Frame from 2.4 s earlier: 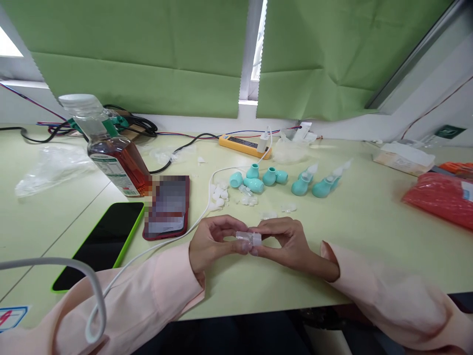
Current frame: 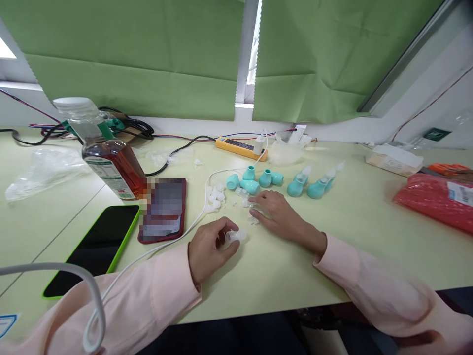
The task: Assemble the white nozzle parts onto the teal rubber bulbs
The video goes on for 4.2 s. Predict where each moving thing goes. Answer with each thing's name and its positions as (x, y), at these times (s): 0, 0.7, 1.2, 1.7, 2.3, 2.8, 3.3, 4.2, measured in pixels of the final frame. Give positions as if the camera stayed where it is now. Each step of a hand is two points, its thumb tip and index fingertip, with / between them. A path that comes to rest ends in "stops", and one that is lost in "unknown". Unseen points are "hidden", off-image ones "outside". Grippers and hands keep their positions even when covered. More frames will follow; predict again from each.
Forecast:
translucent white nozzle part: (236, 237) (235, 230) (234, 228) (235, 232) (229, 223) (236, 228) (238, 233) (238, 238)
teal rubber bulb: (251, 186) (251, 187) (253, 189) (255, 195) (261, 208) (268, 229) (264, 237) (260, 235)
left hand: (236, 241)/(237, 235) (240, 234)/(242, 221) (240, 232)/(243, 216) (242, 237)/(241, 225) (235, 228)/(230, 218) (240, 235)/(239, 224) (244, 238)/(243, 232) (245, 244)/(250, 240)
right hand: (253, 212)/(248, 203) (253, 204)/(249, 197) (257, 198)/(266, 210) (256, 199)/(257, 187) (260, 217)/(255, 202) (261, 239)/(254, 221) (251, 244)/(249, 233) (246, 255)/(244, 235)

